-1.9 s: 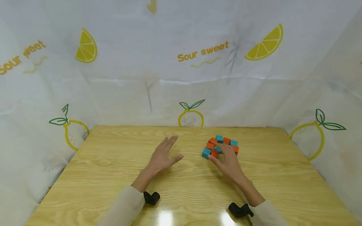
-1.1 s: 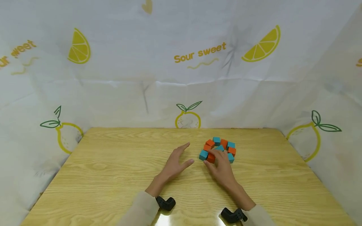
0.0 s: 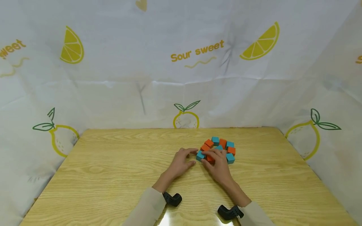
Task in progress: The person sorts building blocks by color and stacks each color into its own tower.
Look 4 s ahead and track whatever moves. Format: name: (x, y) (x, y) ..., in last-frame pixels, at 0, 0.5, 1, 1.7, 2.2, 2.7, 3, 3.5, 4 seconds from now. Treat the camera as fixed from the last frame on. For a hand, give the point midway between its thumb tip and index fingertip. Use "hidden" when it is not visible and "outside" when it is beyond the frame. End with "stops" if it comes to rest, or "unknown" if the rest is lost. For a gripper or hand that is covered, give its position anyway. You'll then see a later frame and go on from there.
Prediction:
blue cube block: (201, 156) (200, 158) (200, 158) (187, 157) (177, 157) (168, 157) (163, 157) (160, 158) (160, 159)
left hand: (202, 156) (202, 158) (202, 158) (189, 159) (179, 158) (169, 158) (165, 158) (162, 159) (162, 159)
right hand: (206, 158) (205, 158) (205, 158) (194, 157) (184, 157) (174, 157) (169, 157) (166, 158) (166, 159)

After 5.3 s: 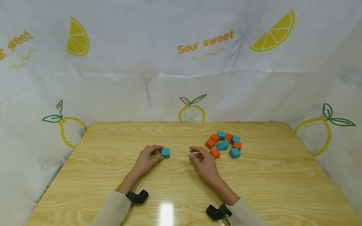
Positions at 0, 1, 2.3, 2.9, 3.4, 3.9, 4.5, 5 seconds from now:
blue cube block: (235, 153) (235, 153) (233, 153) (232, 155) (233, 154) (236, 151) (237, 149) (223, 151)
right hand: (194, 152) (232, 155) (239, 154) (239, 156) (241, 154) (243, 152) (244, 150) (229, 152)

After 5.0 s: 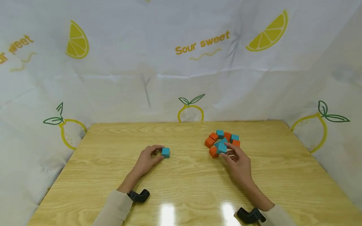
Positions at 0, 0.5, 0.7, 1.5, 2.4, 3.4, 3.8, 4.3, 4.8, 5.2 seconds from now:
blue cube block: (222, 149) (205, 149) (199, 148) (181, 149) (174, 151) stops
right hand: (228, 150) (211, 150) (205, 149) (186, 149) (179, 151) (177, 152) (177, 152) (177, 152) (180, 147) (188, 140)

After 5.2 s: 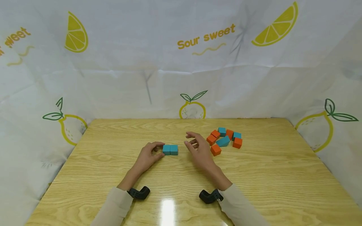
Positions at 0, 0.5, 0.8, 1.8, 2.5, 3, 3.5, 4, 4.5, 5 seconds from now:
blue cube block: (237, 136) (237, 136) (237, 136) (237, 136) (237, 136) (237, 136) (236, 136) (237, 136) (238, 135) (237, 127)
right hand: (189, 138) (209, 127) (215, 126) (247, 127) (249, 133) (245, 134) (244, 136) (245, 136) (247, 134) (245, 127)

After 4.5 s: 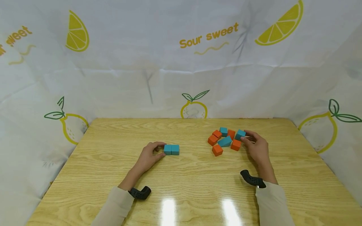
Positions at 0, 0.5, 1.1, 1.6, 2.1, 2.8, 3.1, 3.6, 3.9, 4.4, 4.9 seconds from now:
blue cube block: (240, 135) (239, 128) (227, 126) (216, 128) (206, 130) (190, 132) (183, 135) (173, 140) (170, 142) (168, 144) (167, 145)
right hand: (249, 134) (247, 128) (235, 126) (224, 128) (213, 130) (197, 132) (189, 134) (179, 139) (176, 142) (174, 144) (173, 144)

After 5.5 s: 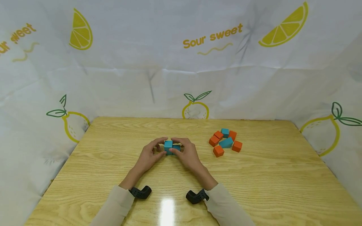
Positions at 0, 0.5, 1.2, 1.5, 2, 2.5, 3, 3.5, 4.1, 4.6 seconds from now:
right hand: (174, 145) (174, 145) (176, 143) (184, 137) (204, 129) (217, 126) (227, 125) (235, 127) (231, 130) (230, 132)

